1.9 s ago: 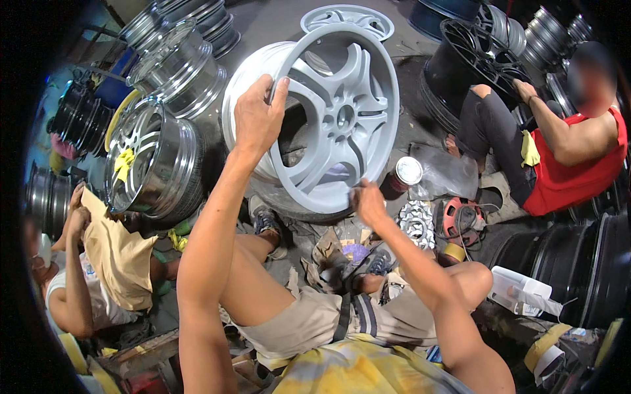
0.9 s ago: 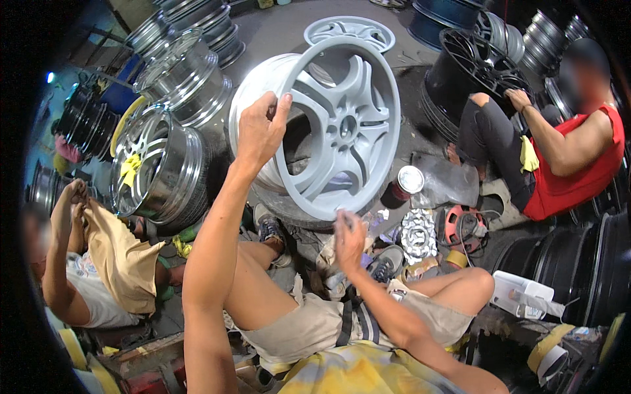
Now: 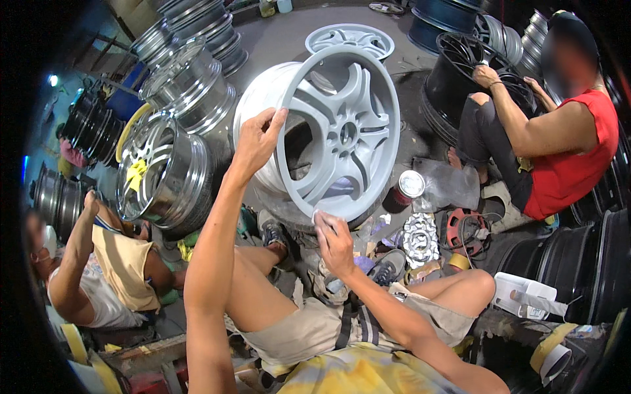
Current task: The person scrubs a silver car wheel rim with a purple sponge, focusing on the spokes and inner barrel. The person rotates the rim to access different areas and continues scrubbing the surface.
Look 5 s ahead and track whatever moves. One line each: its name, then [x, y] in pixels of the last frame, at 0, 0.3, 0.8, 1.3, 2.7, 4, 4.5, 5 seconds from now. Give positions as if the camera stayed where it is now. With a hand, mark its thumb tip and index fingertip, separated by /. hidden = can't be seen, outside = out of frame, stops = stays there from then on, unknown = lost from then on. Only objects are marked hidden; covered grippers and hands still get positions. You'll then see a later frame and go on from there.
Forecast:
small purple sanding pad: [322, 219] [307, 197] [337, 214] [330, 191] [306, 209] [291, 190] [339, 228] [327, 214]
left hand: [283, 109]/[275, 126] [282, 112]/[273, 129] [284, 113]/[275, 129] [284, 111]/[274, 129] [288, 111]/[279, 131] [279, 112]/[274, 130] [283, 137]/[269, 160] [300, 202]/[275, 197]
right hand: [321, 226]/[318, 214] [307, 198]/[303, 195] [335, 217]/[330, 211] [328, 193]/[324, 186] [310, 219]/[300, 201] [295, 199]/[286, 184] [336, 227]/[333, 224] [324, 218]/[326, 212]

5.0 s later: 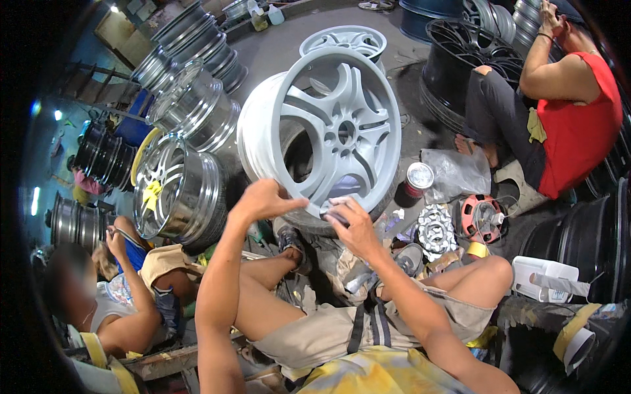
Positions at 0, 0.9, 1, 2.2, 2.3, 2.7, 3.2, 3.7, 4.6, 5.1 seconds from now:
small purple sanding pad: [333, 214] [316, 204] [319, 208] [318, 209] [314, 204] [313, 204] [315, 201] [320, 209] [380, 176] [402, 228]
left hand: [305, 204]/[282, 202] [279, 105]/[273, 98] [279, 106]/[274, 99] [278, 107]/[279, 108] [279, 107]/[280, 108] [279, 108]/[280, 111] [280, 108]/[281, 109] [279, 109]/[279, 110] [295, 165]/[285, 187] [283, 122]/[280, 132]
right hand: [330, 217]/[332, 212] [303, 202]/[317, 204] [304, 204]/[318, 206] [304, 205]/[321, 210] [302, 203]/[320, 209] [301, 204]/[319, 211] [300, 201]/[311, 209] [310, 213]/[322, 214] [375, 170]/[372, 179] [395, 223]/[392, 227]

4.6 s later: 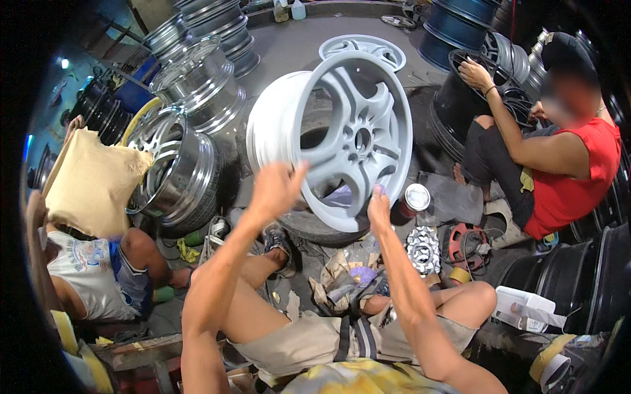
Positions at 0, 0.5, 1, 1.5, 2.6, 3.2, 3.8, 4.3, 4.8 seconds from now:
small purple sanding pad: [379, 191] [390, 245] [364, 257] stops
dark grey sandpaper sheet: hidden [338, 289] [336, 291] [349, 266] [384, 222] [345, 199] [316, 134] [314, 150] [311, 143]
left hand: [306, 166]/[290, 186] [305, 119]/[296, 129] [295, 213]/[270, 218] [327, 256]/[323, 241] [371, 215]/[364, 217] [323, 160]/[315, 162] [299, 184]/[298, 174] [301, 187]/[298, 179] [294, 189]/[294, 180]
right hand: [376, 184]/[370, 192] [384, 238]/[380, 243] [342, 286]/[340, 279] [352, 275]/[352, 269] [385, 219]/[388, 209] [338, 198]/[340, 179] [306, 144]/[309, 114] [309, 153]/[308, 124] [306, 157]/[308, 129]

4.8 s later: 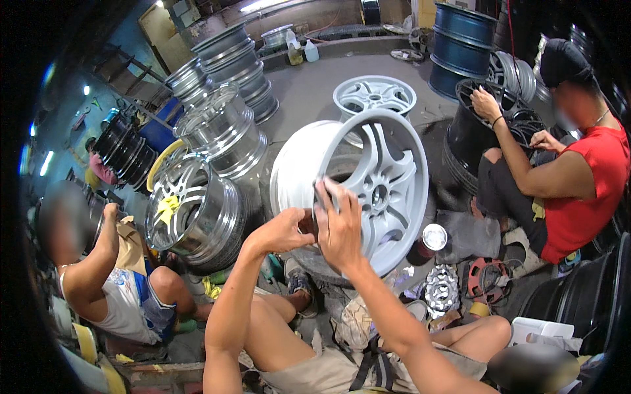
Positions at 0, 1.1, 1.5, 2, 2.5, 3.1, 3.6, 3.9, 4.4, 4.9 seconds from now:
small purple sanding pad: [386, 298] [386, 298] [386, 298] [386, 298] [386, 298] [386, 298] [387, 298] [406, 271] [355, 266] [363, 272]
dark grey sandpaper sheet: [325, 200] [322, 195] [325, 201] [330, 187] [408, 278] [347, 325] stops
left hand: [314, 239]/[314, 231] [315, 238]/[317, 229] [315, 239]/[315, 231] [315, 240]/[316, 229] [311, 200]/[302, 213] [350, 270]/[340, 263] [352, 291]/[349, 274] [397, 292]/[394, 287] [360, 207]/[359, 207] [359, 258]/[347, 256]
right hand: [322, 212]/[323, 186] [321, 206]/[319, 182] [322, 211]/[318, 189] [325, 194]/[323, 173] [397, 282]/[398, 279] [365, 311]/[372, 304] [383, 298]/[388, 296] [401, 272]/[402, 267] [362, 274]/[357, 269] [373, 278]/[361, 268]

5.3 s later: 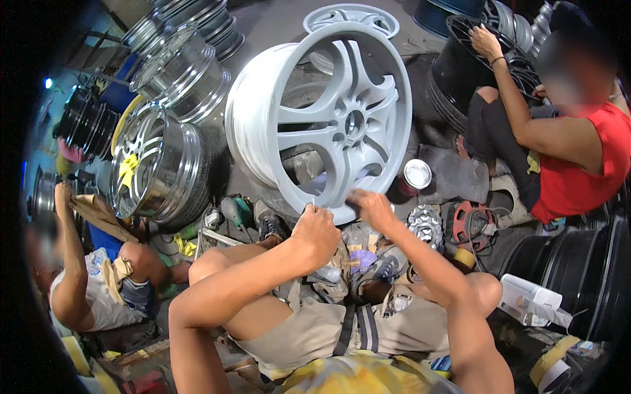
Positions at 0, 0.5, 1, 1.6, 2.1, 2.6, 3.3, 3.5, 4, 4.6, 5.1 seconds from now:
small purple sanding pad: [353, 199] [360, 199] [361, 191] [354, 208] [302, 184] [363, 207] [331, 195] [306, 142] [361, 211] [359, 202] [325, 210]
left hand: [327, 243]/[320, 235] [317, 178]/[314, 174] [297, 134]/[290, 137] [256, 110]/[254, 118] [257, 111]/[254, 114] [285, 122]/[264, 128] [288, 128]/[268, 130] [287, 123]/[270, 126] [292, 149]/[267, 167] [324, 203]/[315, 206] [291, 121]/[271, 143]
right hand: [364, 202]/[351, 192] [368, 207]/[358, 198] [371, 200]/[360, 189] [362, 215]/[349, 206] [304, 189]/[293, 177] [363, 208]/[352, 201] [351, 190]/[349, 181] [333, 155]/[335, 150] [368, 214]/[361, 214] [362, 211]/[357, 201] [329, 220]/[318, 204]

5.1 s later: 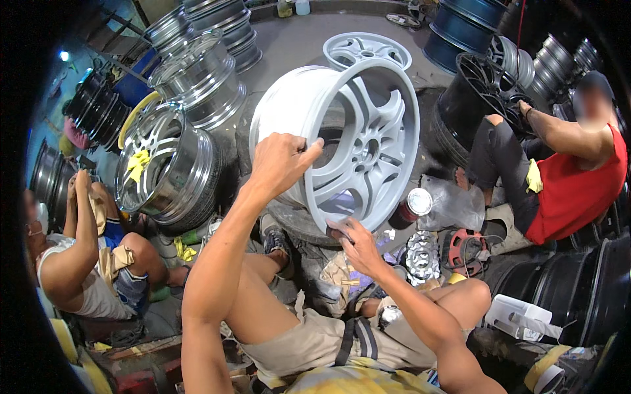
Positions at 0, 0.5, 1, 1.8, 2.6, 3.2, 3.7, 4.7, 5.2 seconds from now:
small purple sanding pad: [336, 227] [331, 196] [340, 184] [343, 176] [316, 181] [363, 207] [361, 203] [375, 209] [369, 206]
left hand: [318, 142]/[295, 159] [308, 111]/[292, 138] [312, 117]/[299, 141] [310, 117]/[301, 135] [309, 116]/[299, 132] [324, 134]/[323, 125] [329, 189]/[329, 149] [339, 241]/[342, 217] [320, 245]/[317, 228]
right hand: [338, 237]/[329, 221] [330, 212]/[324, 194] [343, 189]/[338, 177] [341, 169]/[331, 182] [323, 196]/[322, 185] [362, 204]/[358, 209] [361, 199]/[357, 212] [372, 215]/[371, 204] [375, 214]/[367, 202]

